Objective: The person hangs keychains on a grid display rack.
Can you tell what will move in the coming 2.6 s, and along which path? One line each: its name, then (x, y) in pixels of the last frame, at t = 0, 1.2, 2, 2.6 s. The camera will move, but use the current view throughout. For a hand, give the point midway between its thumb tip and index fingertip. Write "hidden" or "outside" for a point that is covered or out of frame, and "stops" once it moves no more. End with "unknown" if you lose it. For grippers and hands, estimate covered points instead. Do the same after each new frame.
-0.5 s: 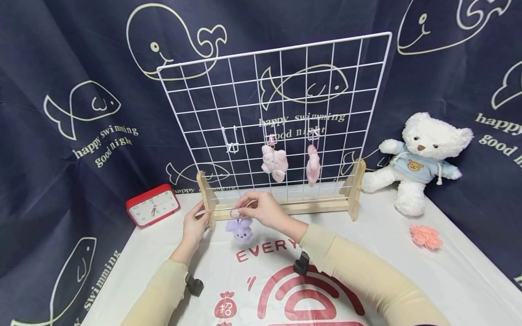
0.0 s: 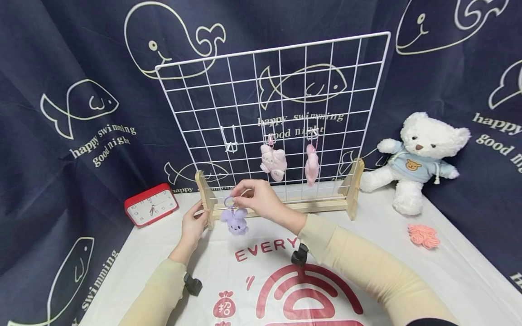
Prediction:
purple plush keychain: (235, 220) (230, 188) (233, 177) (236, 174)
right hand: (237, 198) (235, 165) (236, 152) (238, 150)

